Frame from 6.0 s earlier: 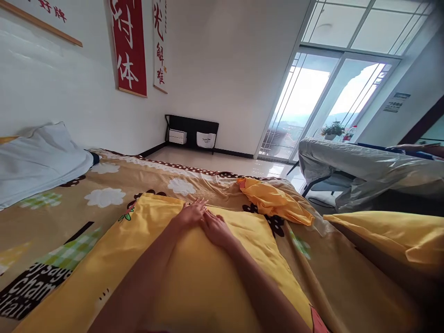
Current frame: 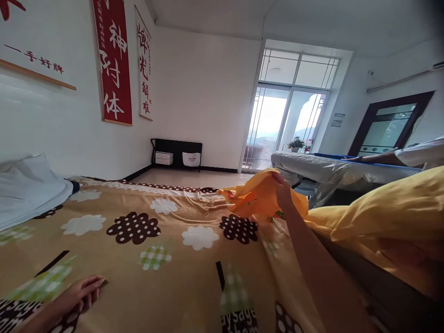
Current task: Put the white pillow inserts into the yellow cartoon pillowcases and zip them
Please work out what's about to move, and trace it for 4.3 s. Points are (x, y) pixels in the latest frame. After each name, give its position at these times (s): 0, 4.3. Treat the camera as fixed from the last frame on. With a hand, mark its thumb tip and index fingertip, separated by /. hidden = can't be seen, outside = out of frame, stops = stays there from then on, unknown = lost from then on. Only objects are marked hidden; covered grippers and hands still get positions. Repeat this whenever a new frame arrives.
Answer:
white pillow insert: (29, 190) (81, 215)

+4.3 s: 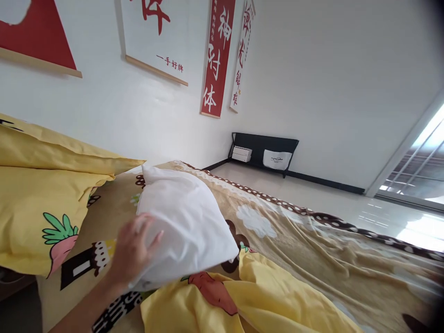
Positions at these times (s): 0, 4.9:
left hand: (164, 235)/(161, 224) (221, 233)/(218, 228)

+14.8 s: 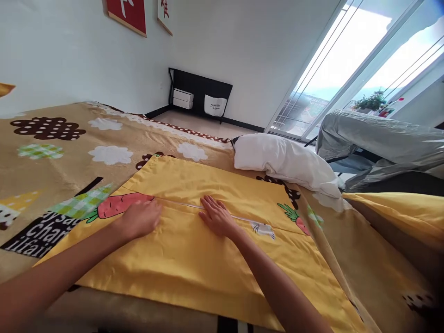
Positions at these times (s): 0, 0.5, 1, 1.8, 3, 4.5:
left hand: (160, 215)/(163, 208) (185, 175)/(185, 168) (218, 182)/(217, 175) (174, 166)/(175, 159) (208, 183)/(210, 176) (126, 233)/(146, 221)
right hand: (200, 212)/(200, 199) (247, 190)/(247, 183) (262, 191)/(263, 186) (262, 189)/(262, 185) (215, 195)/(215, 187) (271, 256)/(267, 234)

